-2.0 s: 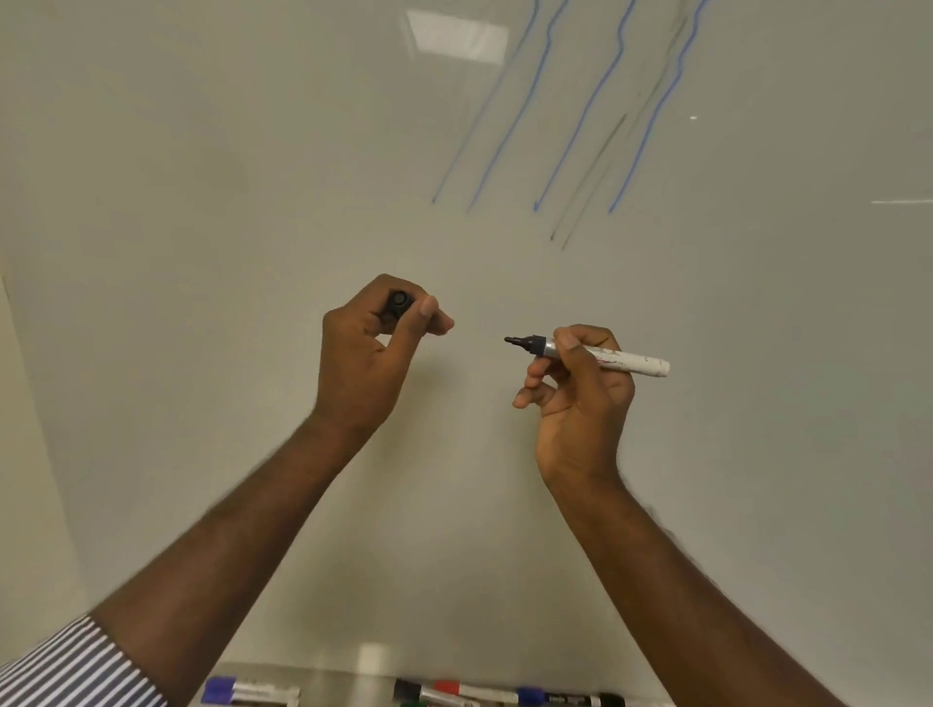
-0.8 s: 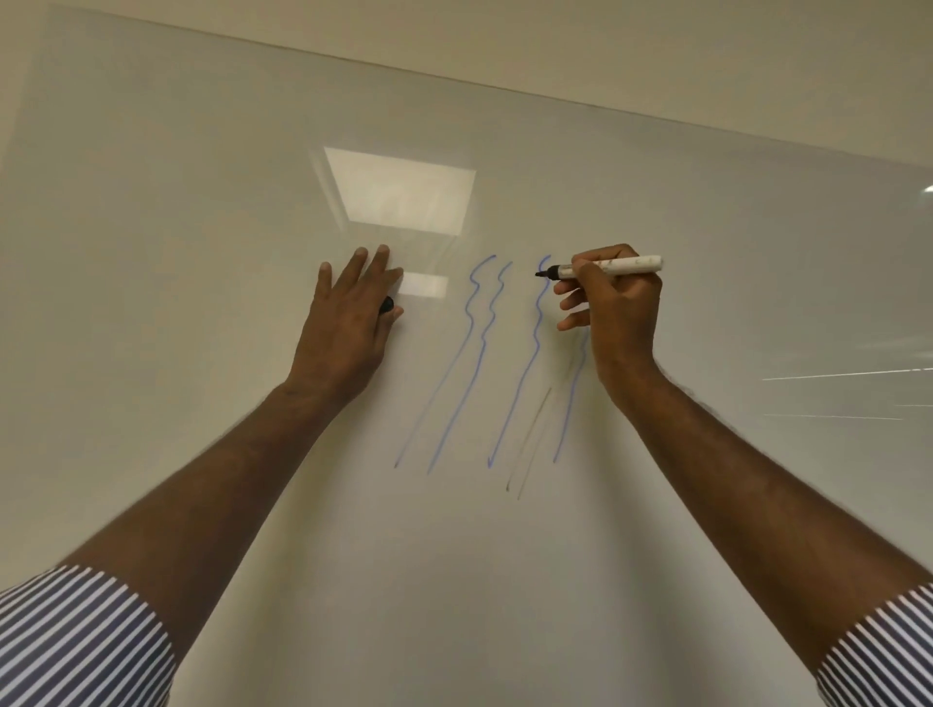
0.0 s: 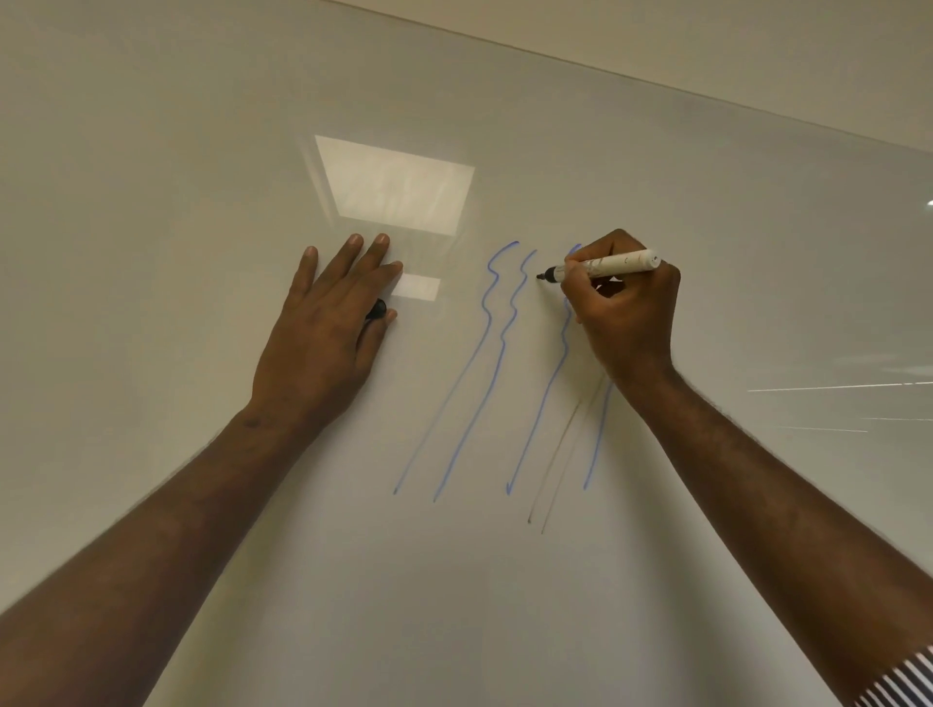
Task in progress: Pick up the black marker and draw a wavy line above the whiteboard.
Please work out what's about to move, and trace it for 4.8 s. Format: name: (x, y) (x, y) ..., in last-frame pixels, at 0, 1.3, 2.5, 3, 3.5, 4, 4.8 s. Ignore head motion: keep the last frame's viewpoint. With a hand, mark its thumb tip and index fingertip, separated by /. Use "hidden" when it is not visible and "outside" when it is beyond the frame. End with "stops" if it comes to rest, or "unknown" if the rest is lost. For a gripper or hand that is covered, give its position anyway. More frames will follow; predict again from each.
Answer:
black marker with white barrel: (601, 267) (545, 434) (589, 426) (485, 572) (525, 492) (471, 567) (488, 549)
black marker cap: (378, 309) (375, 313) (364, 330) (344, 411) (270, 538) (346, 501) (398, 517)
left hand: (381, 307)/(390, 257) (377, 314)/(388, 267) (370, 328)/(384, 283) (358, 406)/(362, 356) (297, 521)/(312, 476) (327, 464)/(377, 464) (365, 475)/(424, 502)
right hand: (575, 265)/(575, 276) (512, 427)/(509, 438) (560, 412)/(557, 410) (460, 563)/(451, 555) (501, 478)/(502, 476) (453, 548)/(426, 537) (467, 522)/(430, 522)

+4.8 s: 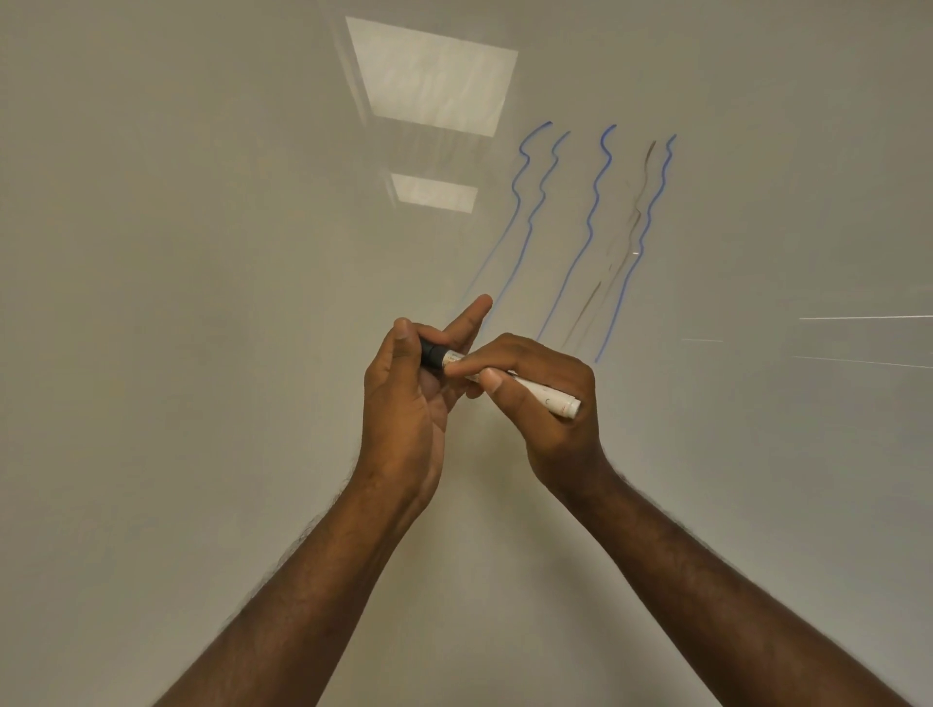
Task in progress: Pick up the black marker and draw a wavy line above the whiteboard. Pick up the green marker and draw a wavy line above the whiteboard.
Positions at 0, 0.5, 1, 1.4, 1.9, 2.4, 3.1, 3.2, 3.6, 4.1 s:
black marker with white barrel: (503, 382) (508, 383) (547, 435) (652, 487) (742, 555) (831, 615) outside outside outside outside
black marker cap: (432, 354) (438, 353) (488, 412) (579, 470) (666, 543) (755, 605) outside outside outside hidden
left hand: (405, 320)/(452, 344) (415, 332)/(456, 338) (511, 423)/(510, 395) (603, 476)/(598, 457) (690, 556)/(685, 534) (781, 622)/(779, 600) outside outside outside outside
right hand: (487, 360)/(457, 361) (499, 372)/(511, 348) (549, 429)/(544, 411) (634, 486)/(627, 468) (715, 558)/(706, 536) (803, 622)/(797, 599) outside outside outside outside

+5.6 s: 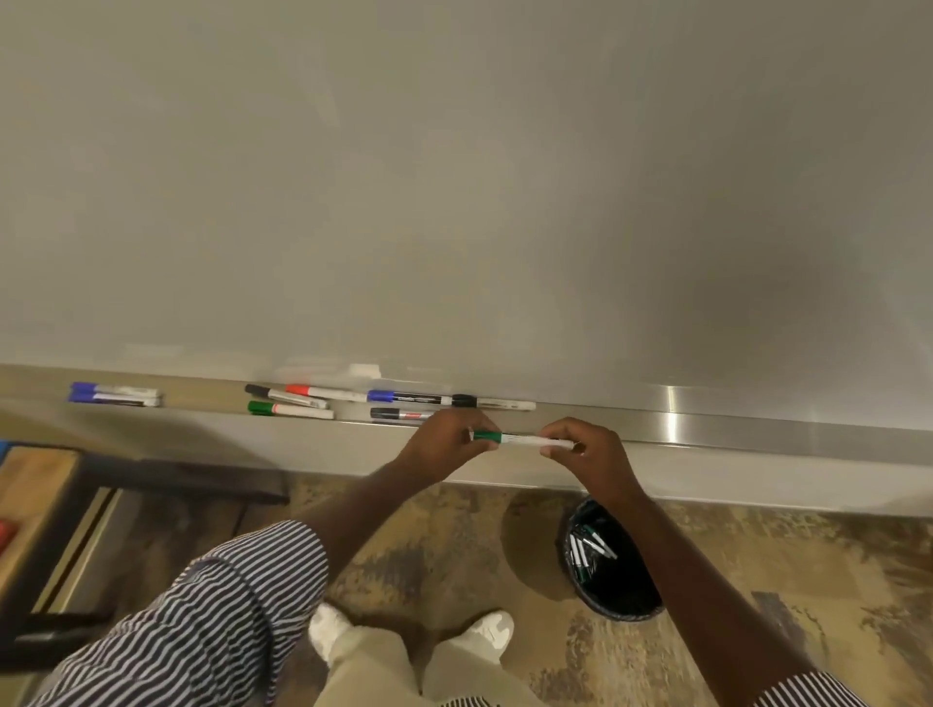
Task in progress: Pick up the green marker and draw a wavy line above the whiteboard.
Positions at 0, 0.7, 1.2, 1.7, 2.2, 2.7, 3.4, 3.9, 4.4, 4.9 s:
green marker with white barrel: (522, 440) (352, 409) (217, 382) (227, 389) (267, 390) (178, 254) hidden hidden hidden hidden
green marker cap: (487, 436) (311, 416) (184, 380) (193, 381) (152, 382) outside outside hidden hidden hidden
left hand: (494, 441)/(496, 433) (294, 406)/(310, 426) (158, 375)/(205, 359) (175, 375)/(218, 371) (151, 371)/(174, 370) outside/(3, 240) unknown
right hand: (544, 449)/(539, 437) (326, 413)/(336, 401) (206, 373)/(199, 388) (215, 378)/(196, 385) (265, 377)/(247, 386) (175, 235)/(152, 241) unknown

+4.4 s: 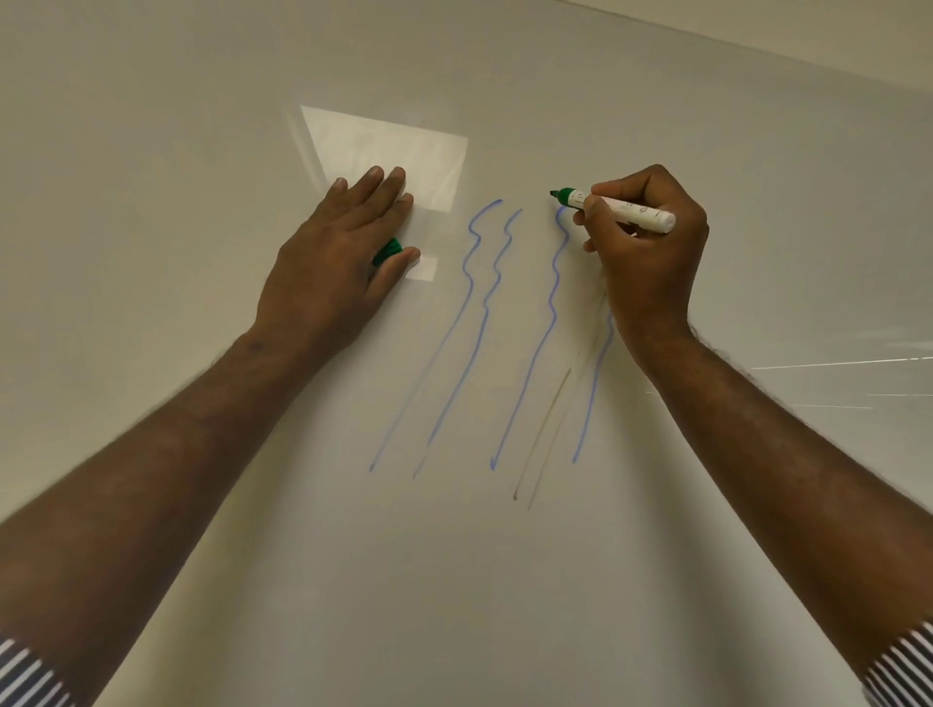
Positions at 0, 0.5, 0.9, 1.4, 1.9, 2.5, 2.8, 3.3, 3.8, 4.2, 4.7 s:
green marker with white barrel: (615, 210) (573, 287) (573, 371) (507, 429) (594, 208) (558, 359) (533, 438) (474, 627) (477, 672) outside outside
green marker cap: (388, 252) (380, 257) (381, 256) (373, 259) (370, 260) (370, 264) (369, 271) (339, 371) (224, 581) (249, 657) outside
left hand: (407, 240)/(398, 181) (403, 241)/(394, 185) (403, 242)/(394, 186) (403, 244)/(393, 191) (401, 246)/(392, 191) (400, 250)/(393, 193) (402, 252)/(395, 202) (371, 334)/(382, 307) (212, 526)/(297, 460) (234, 583)/(310, 487) (346, 600)/(433, 564)
right hand: (589, 198)/(596, 209) (567, 270)/(571, 273) (558, 354)/(562, 365) (490, 417)/(490, 420) (589, 192)/(594, 199) (557, 337)/(551, 348) (523, 415)/(523, 428) (452, 595)/(444, 592) (467, 611)/(450, 587) (417, 695)/(404, 641) (433, 671)/(438, 647)

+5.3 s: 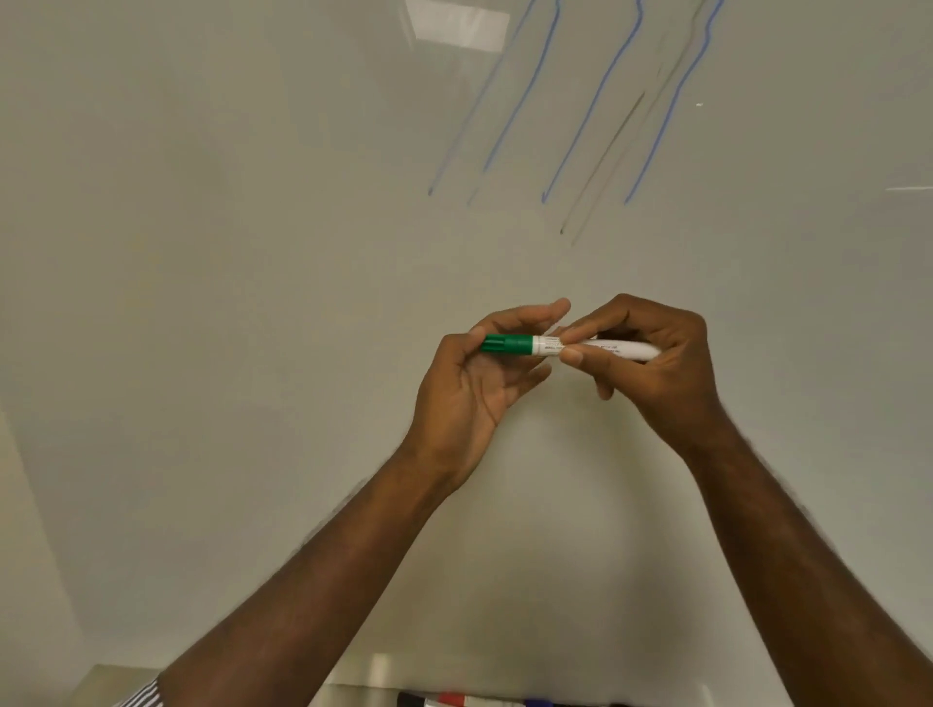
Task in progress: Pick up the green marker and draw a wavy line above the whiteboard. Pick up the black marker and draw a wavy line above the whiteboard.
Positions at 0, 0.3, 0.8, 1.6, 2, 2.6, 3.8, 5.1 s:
green marker with white barrel: (570, 347) (636, 400) (779, 489) outside outside outside hidden hidden
green marker cap: (507, 344) (581, 399) (729, 481) outside outside outside hidden hidden
left hand: (484, 327)/(543, 313) (562, 373)/(582, 381) (732, 489)/(735, 473) outside outside outside outside outside/(636, 692)
right hand: (564, 346)/(567, 332) (617, 408)/(613, 385) (770, 499)/(762, 480) outside outside outside outside (693, 700)/(694, 697)

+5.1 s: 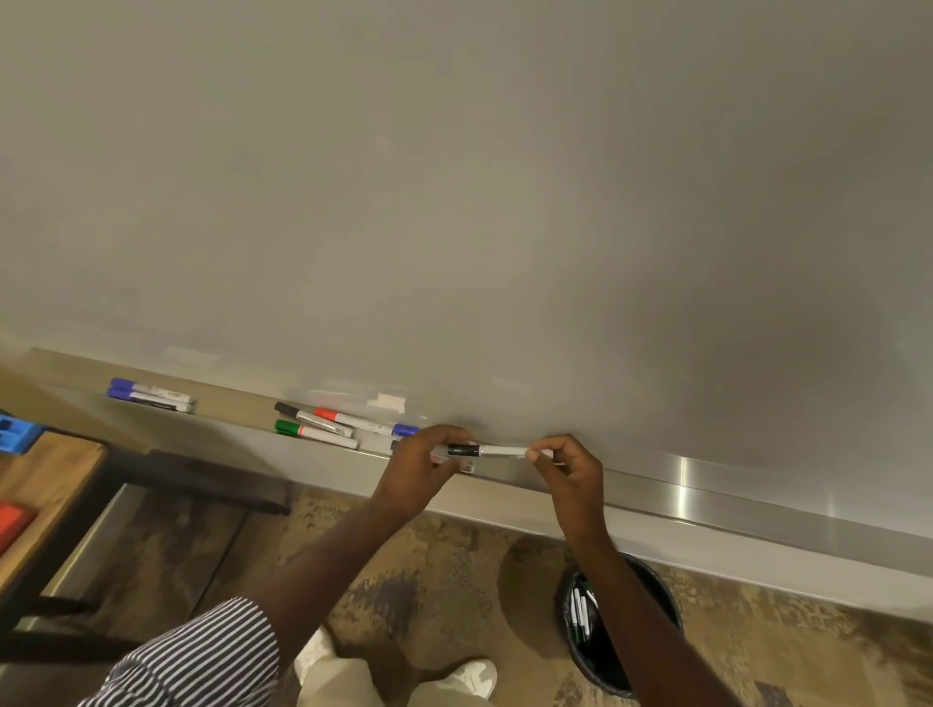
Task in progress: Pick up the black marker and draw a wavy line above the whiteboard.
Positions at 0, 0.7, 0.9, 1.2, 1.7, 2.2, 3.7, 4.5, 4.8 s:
black marker with white barrel: (499, 450) (420, 390) (364, 361) (277, 346) (282, 389) (259, 272) hidden hidden hidden
black marker cap: (464, 449) (348, 391) (266, 355) (149, 330) (72, 348) outside hidden hidden hidden
left hand: (463, 460)/(470, 437) (365, 391)/(375, 384) (300, 360)/(315, 343) (193, 325)/(235, 316) (149, 336)/(171, 338) (39, 211)/(72, 217) unknown
right hand: (531, 453)/(529, 451) (395, 395)/(392, 383) (328, 359)/(324, 357) (234, 330)/(217, 348) (246, 366)/(219, 372) (182, 244)/(174, 250) unknown

